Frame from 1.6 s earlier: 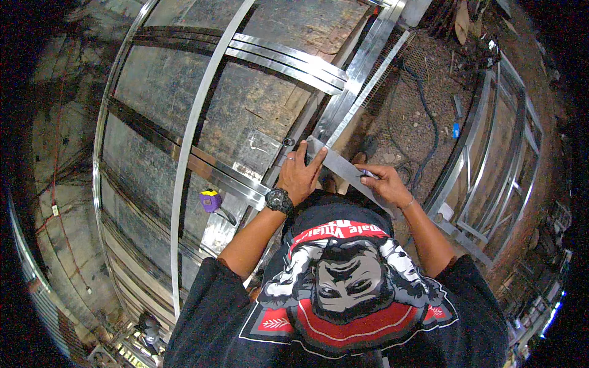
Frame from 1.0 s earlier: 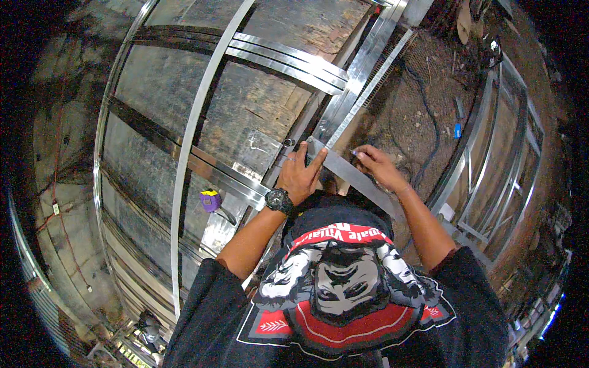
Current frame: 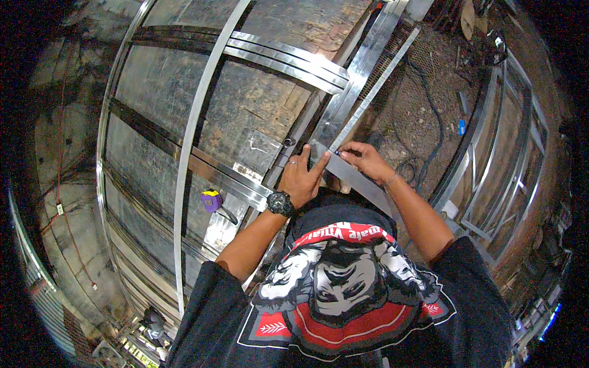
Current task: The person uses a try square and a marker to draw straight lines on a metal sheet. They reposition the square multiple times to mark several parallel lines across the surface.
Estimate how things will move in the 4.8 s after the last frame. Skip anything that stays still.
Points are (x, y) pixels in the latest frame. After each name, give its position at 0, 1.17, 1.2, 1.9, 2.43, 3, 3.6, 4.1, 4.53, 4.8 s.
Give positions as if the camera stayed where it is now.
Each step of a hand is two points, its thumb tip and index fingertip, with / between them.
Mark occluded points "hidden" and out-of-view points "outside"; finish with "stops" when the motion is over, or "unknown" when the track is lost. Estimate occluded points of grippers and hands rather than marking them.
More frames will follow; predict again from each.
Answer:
steel try square: (346, 172) (348, 174) (348, 174) (347, 167) (338, 173) (336, 176) (338, 178) stops
purple and white marker: (345, 153) (363, 161) (366, 164) (373, 174) (364, 180) (362, 181) (364, 183) (364, 186) (365, 186) (357, 165)
narrow metal strip with line marks: (374, 91) (374, 93) (374, 92) (367, 101) (360, 106) (359, 109) (366, 101) stops
left hand: (318, 175)/(330, 153) (320, 175)/(331, 154) (321, 174)/(331, 154) (308, 194)/(297, 170) (311, 187)/(298, 167) (316, 179)/(309, 163) (314, 180)/(322, 164) stops
right hand: (341, 155)/(339, 155) (357, 167)/(355, 163) (360, 173)/(358, 166) (366, 182)/(363, 171) (358, 190)/(356, 179) (357, 191)/(354, 179) (357, 192)/(354, 179) (357, 194)/(355, 182) (357, 192)/(354, 182) (358, 170)/(352, 166)

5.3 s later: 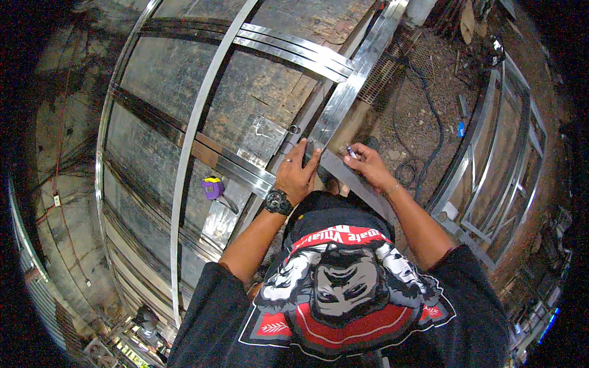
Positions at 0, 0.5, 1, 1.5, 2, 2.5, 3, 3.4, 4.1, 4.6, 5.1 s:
purple and white marker: (352, 154) (354, 153) (357, 157) (357, 158) (356, 154) (354, 155) (351, 157) (344, 155) (341, 154) (360, 164) (366, 171)
left hand: (311, 169)/(321, 148) (313, 174)/(325, 151) (315, 172)/(327, 152) (311, 172)/(329, 152) (311, 174)/(329, 152) (314, 172)/(327, 153) (314, 172)/(328, 153) (314, 172)/(328, 153) (314, 174)/(328, 153) (316, 173)/(326, 152) (307, 193)/(290, 163)
right hand: (345, 158)/(345, 156) (342, 161)/(346, 156) (343, 166)/(350, 161) (342, 167)/(350, 162) (345, 161)/(348, 158) (349, 160)/(348, 160) (349, 157)/(345, 160) (340, 158)/(339, 157) (339, 156)/(337, 155) (355, 170)/(354, 166) (358, 180)/(357, 172)

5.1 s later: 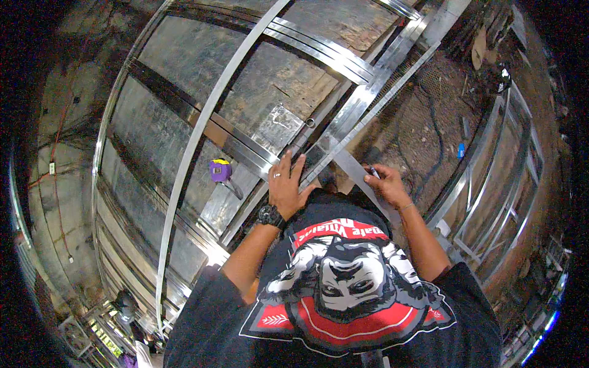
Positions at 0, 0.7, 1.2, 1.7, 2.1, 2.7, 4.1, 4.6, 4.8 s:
purple and white marker: (373, 172) (373, 170) (373, 167) (373, 168) (374, 168) (374, 170) (358, 158) (351, 151) (351, 150)
left hand: (315, 187)/(303, 154) (327, 169)/(316, 152) (322, 171)/(316, 149) (325, 167)/(328, 151) (329, 161)/(339, 147) stops
right hand: (364, 179)/(364, 172) (365, 177)/(364, 169) (366, 174)/(365, 167) (366, 174)/(364, 167) (365, 175)/(363, 168) (365, 176)/(363, 170) (356, 156)/(352, 159) (348, 153)/(347, 153) (348, 152)/(346, 153)

